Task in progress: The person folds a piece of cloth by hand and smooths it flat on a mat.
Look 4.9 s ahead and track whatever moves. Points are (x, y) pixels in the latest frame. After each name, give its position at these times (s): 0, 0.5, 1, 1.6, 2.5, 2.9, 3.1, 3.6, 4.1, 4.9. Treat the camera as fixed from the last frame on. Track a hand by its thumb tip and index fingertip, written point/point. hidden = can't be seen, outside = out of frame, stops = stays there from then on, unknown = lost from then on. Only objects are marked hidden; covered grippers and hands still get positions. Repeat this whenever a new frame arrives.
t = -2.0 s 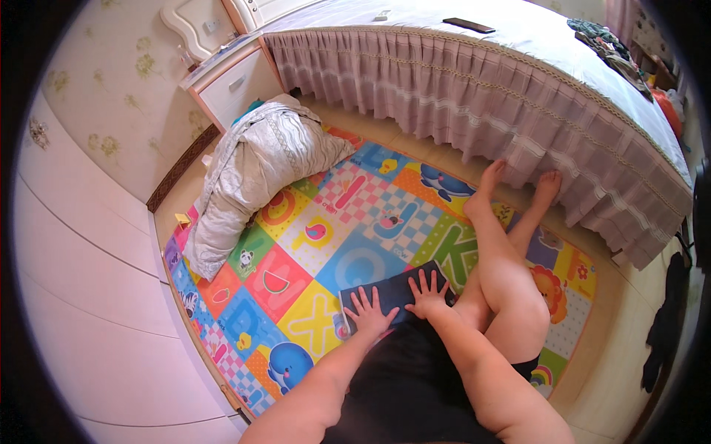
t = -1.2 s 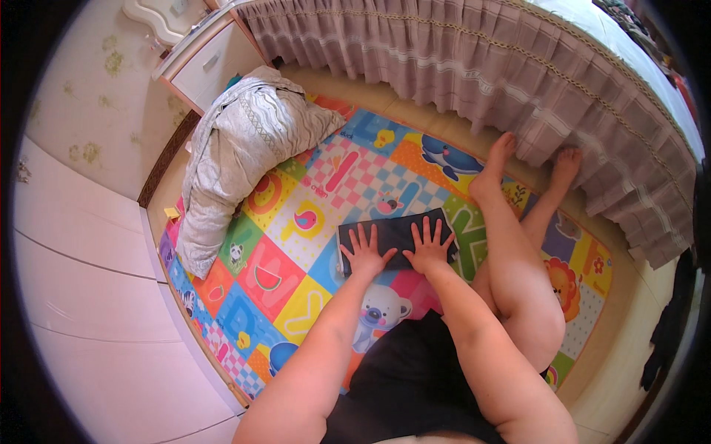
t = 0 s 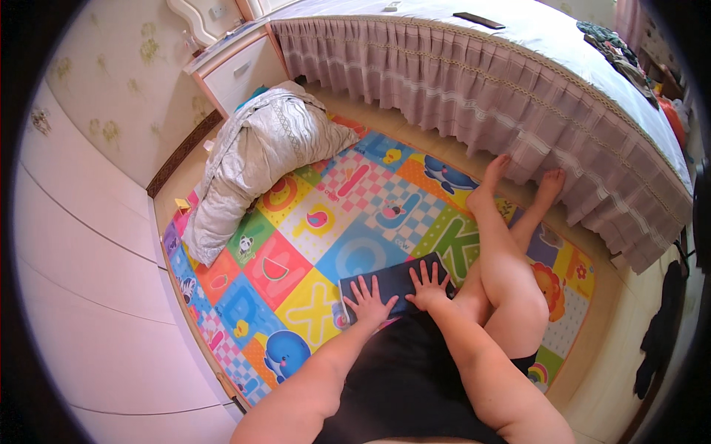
folded dark navy cloth: (394, 284) (398, 248) (397, 268) (396, 291) (397, 255) (397, 243) (397, 256) (396, 290) (396, 289) (397, 240)
right hand: (406, 299)/(412, 272) (404, 261)/(413, 236) unknown

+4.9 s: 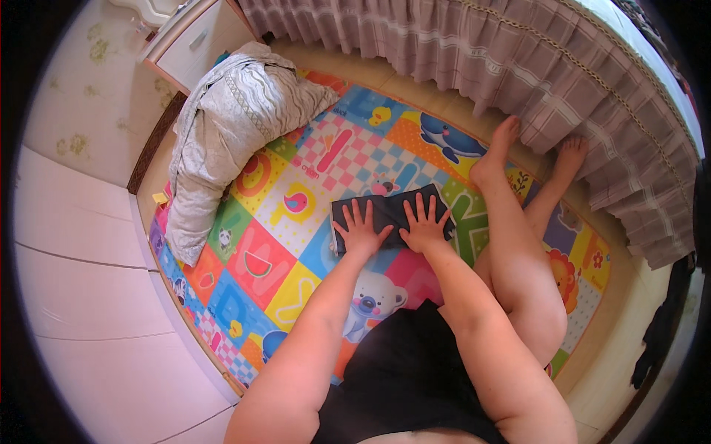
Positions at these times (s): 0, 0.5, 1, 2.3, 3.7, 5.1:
folded dark navy cloth: (392, 219) (394, 248) (394, 279) hidden (393, 254) (395, 267)
right hand: (402, 233)/(407, 205) (404, 260)/(411, 231) (407, 297)/(412, 263) unknown

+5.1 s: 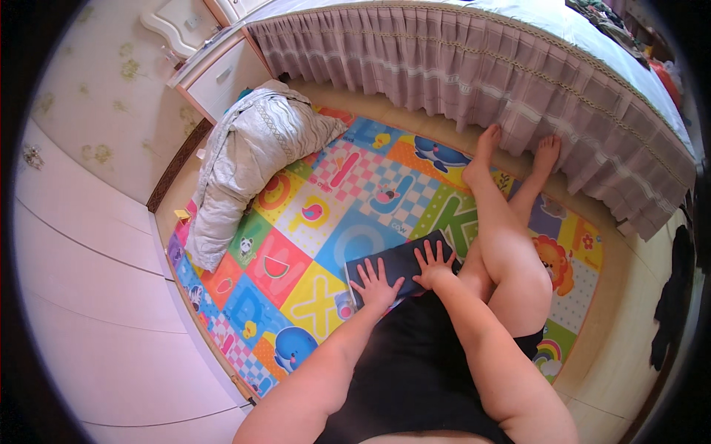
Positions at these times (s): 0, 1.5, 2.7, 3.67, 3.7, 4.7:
folded dark navy cloth: (400, 266) hidden (392, 281) (381, 236) (382, 238) (398, 268)

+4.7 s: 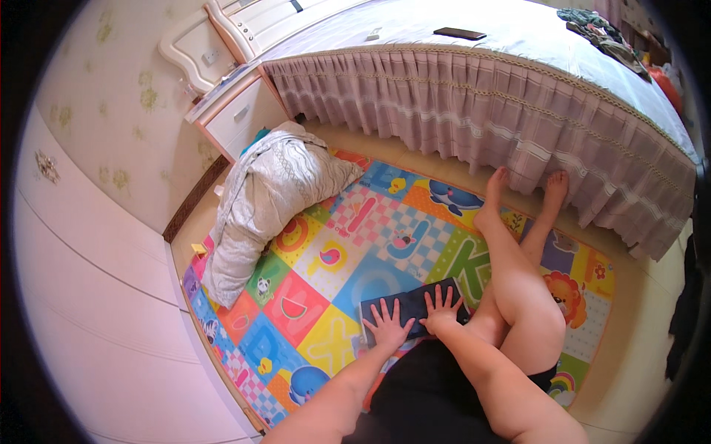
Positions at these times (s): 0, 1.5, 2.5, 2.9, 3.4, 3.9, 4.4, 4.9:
folded dark navy cloth: (412, 310) (404, 318) (394, 287) (393, 282) (406, 317) (408, 322) (409, 280) (407, 272)
right hand: (419, 323)/(427, 295) (415, 334)/(418, 306) (402, 297)/(400, 275) (402, 291)/(399, 271) (412, 333)/(412, 307) (417, 333)/(419, 306) (417, 287)/(422, 263) (414, 281)/(421, 259)

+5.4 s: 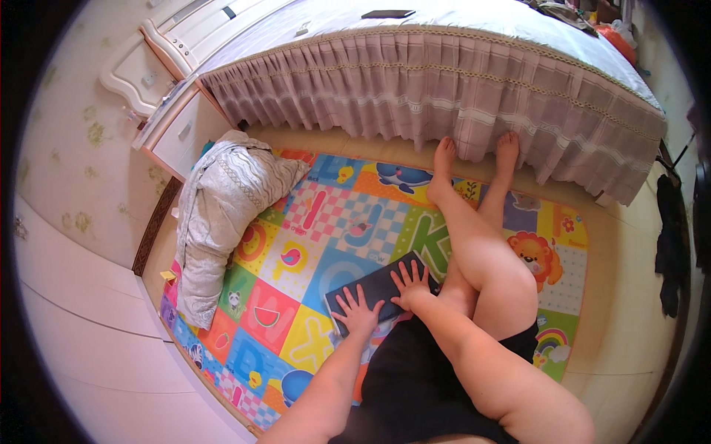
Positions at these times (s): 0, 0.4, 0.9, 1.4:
folded dark navy cloth: (380, 291) (382, 310) (383, 300) (363, 262)

